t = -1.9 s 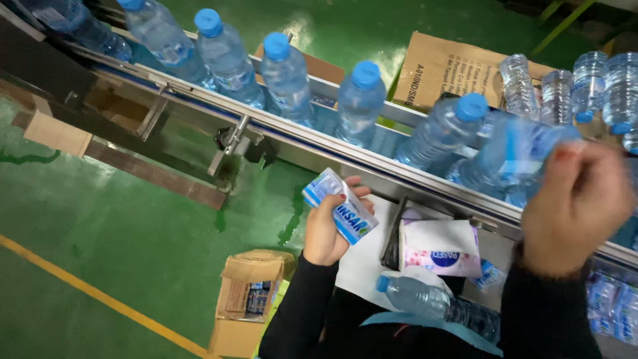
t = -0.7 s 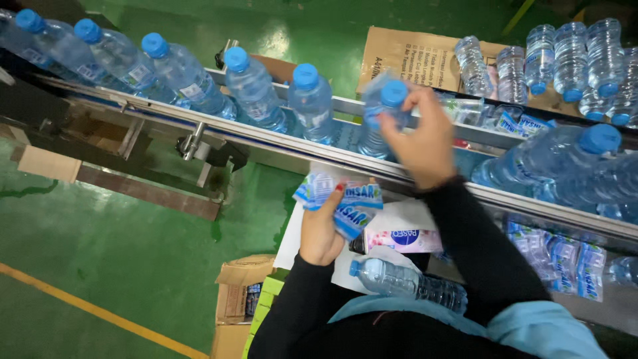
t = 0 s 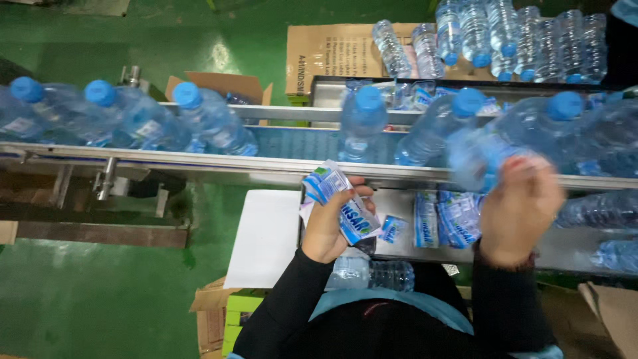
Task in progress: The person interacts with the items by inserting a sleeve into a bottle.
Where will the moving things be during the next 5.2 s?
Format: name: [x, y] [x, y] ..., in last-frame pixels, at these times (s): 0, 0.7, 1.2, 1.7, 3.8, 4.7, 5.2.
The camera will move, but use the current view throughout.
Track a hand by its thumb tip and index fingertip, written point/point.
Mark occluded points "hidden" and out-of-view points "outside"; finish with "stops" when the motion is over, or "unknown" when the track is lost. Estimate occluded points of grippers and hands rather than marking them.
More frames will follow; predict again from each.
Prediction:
stack of blue label sleeves: [341, 201] [308, 214] [331, 253] [298, 270] [427, 240] [224, 225] [203, 219]
blue label sleeve: [483, 157] [363, 138] hidden hidden hidden hidden hidden
blue label sleeve: hidden hidden [566, 140] [433, 103] hidden hidden hidden
blue label sleeve: hidden hidden hidden hidden hidden [238, 60] [185, 129]
left hand: [356, 196]/[361, 185] [324, 208]/[322, 196] [351, 275]/[337, 246] [317, 297]/[306, 263] [458, 241]/[447, 221] [229, 219]/[235, 201] [221, 208]/[217, 206]
right hand: [494, 180]/[492, 169] [355, 161]/[401, 120] [578, 148]/[567, 157] [443, 120]/[444, 132] unknown

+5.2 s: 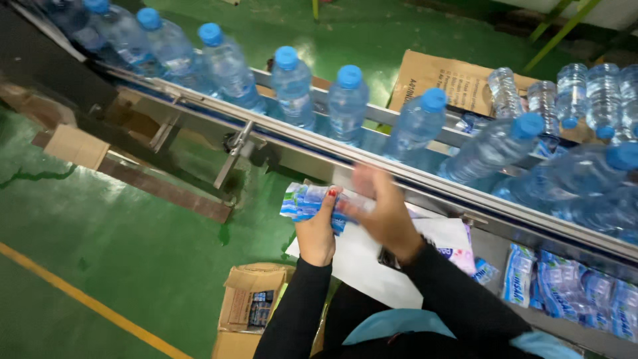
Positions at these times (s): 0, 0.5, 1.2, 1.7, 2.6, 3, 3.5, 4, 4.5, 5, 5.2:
stack of blue label sleeves: [314, 204] [374, 210] [388, 209] [410, 217] [460, 220] [501, 226] [494, 231] [437, 217] [397, 223] [407, 223] [436, 226]
blue label sleeve: hidden [536, 103] [431, 147] hidden hidden hidden hidden hidden hidden hidden hidden
blue label sleeve: hidden hidden [420, 223] [459, 146] hidden hidden hidden hidden hidden hidden hidden
blue label sleeve: hidden hidden hidden hidden [516, 166] [467, 159] hidden hidden hidden hidden hidden
blue label sleeve: hidden hidden hidden hidden hidden [536, 237] [573, 176] [430, 151] hidden hidden hidden
blue label sleeve: hidden hidden hidden hidden hidden hidden hidden [460, 246] [465, 131] [403, 142] hidden
blue label sleeve: hidden hidden hidden hidden hidden hidden hidden hidden hidden [430, 231] [494, 231]
left hand: [334, 199]/[330, 196] [382, 202]/[389, 194] [414, 206]/[405, 213] [424, 205]/[418, 194] [482, 214]/[475, 208] [535, 234]/[516, 238] [515, 225]/[512, 219] [458, 216]/[460, 211] [413, 212]/[416, 206] [443, 221]/[428, 222] [456, 220]/[454, 216]
right hand: [352, 198]/[367, 168] [531, 131]/[518, 155] [441, 224]/[439, 214] [440, 162]/[501, 127] [498, 186]/[571, 159] [580, 250]/[573, 247] [583, 176]/outside [483, 271]/[487, 267] [455, 145]/[507, 128] [451, 239]/[453, 236] [521, 266]/[530, 233]

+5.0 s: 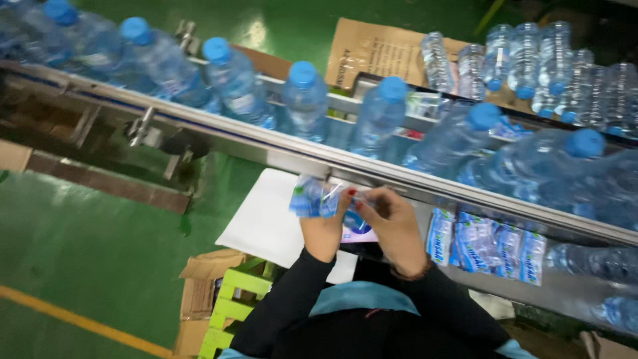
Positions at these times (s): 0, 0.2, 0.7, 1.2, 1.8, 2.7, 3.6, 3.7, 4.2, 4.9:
stack of blue label sleeves: [316, 197] [346, 198] [340, 198] [353, 195] [356, 198] [385, 198] [316, 270] [321, 279] [395, 314] [330, 219]
white sheet: [269, 219] [269, 219] [269, 219] [269, 219] [269, 219] [269, 219] [278, 217] [275, 222] [346, 272] [355, 272]
blue label sleeve: [349, 202] [403, 197] [374, 124] [324, 120] hidden hidden hidden hidden hidden hidden
blue label sleeve: hidden hidden hidden [413, 198] [413, 124] hidden hidden hidden hidden hidden
blue label sleeve: hidden hidden hidden hidden hidden hidden [578, 133] [568, 129] [507, 109] [401, 77]
left hand: [350, 192]/[337, 195] [363, 190]/[365, 187] [350, 185]/[346, 176] [378, 201]/[371, 199] [370, 190]/[365, 177] [409, 195]/[413, 188] [309, 268]/[317, 256] [318, 277]/[328, 268] [395, 304]/[390, 305] [356, 235]/[357, 219]
right hand: [359, 209]/[363, 206] [420, 229]/[429, 196] [360, 138]/[412, 101] [447, 205]/[442, 206] [398, 149]/[457, 115] [445, 159]/[527, 133] [568, 158]/[583, 169] [551, 154]/[575, 166] [510, 127]/[513, 121] [425, 96]/[437, 80]

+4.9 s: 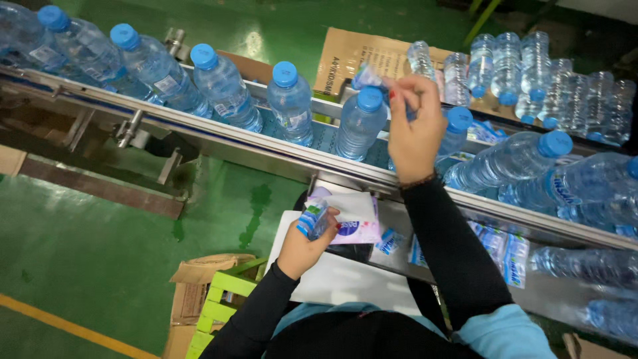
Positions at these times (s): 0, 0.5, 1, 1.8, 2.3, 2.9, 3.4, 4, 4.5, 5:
stack of blue label sleeves: [313, 219] [275, 210] [257, 216] [295, 186] [254, 187] [291, 189] [299, 192] [254, 198] [204, 195] [240, 188]
blue label sleeve: [374, 80] [315, 80] [257, 95] hidden hidden hidden hidden hidden hidden hidden
blue label sleeve: hidden hidden hidden [344, 166] [265, 105] hidden hidden hidden hidden hidden
blue label sleeve: hidden hidden hidden hidden hidden [426, 157] [371, 135] hidden hidden hidden
blue label sleeve: hidden hidden hidden hidden hidden hidden hidden [298, 107] [196, 85] hidden
left hand: [338, 235]/[339, 219] [300, 222]/[302, 212] [270, 220]/[277, 203] [308, 171]/[314, 173] [260, 176]/[270, 168] [300, 183]/[312, 174] [320, 187]/[318, 181] [257, 191]/[263, 178] [200, 189]/[204, 176] [264, 176]/[254, 173]
right hand: [398, 98]/[407, 82] [327, 77]/[318, 84] [248, 113]/[270, 56] [360, 173]/[360, 178] [261, 124]/[292, 83] [448, 176]/[443, 172] [361, 162]/[417, 128] [315, 116]/[314, 133] [194, 109]/[213, 62] [272, 187]/[282, 162]

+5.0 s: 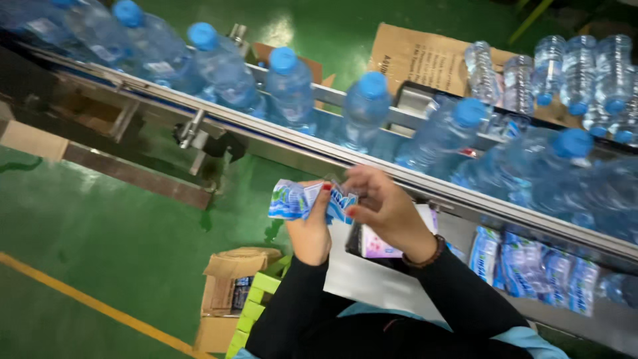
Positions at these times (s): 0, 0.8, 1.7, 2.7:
stack of blue label sleeves: [304, 201] [313, 205] [354, 205] [374, 207]
blue label sleeve: [341, 202] [352, 123] hidden hidden
left hand: [330, 191]/[318, 186] [327, 194]/[327, 190] [367, 195]/[369, 187] [379, 203]/[385, 184]
right hand: [350, 207]/[353, 177] [359, 166]/[394, 140] [392, 131]/[447, 98] [528, 146]/[530, 145]

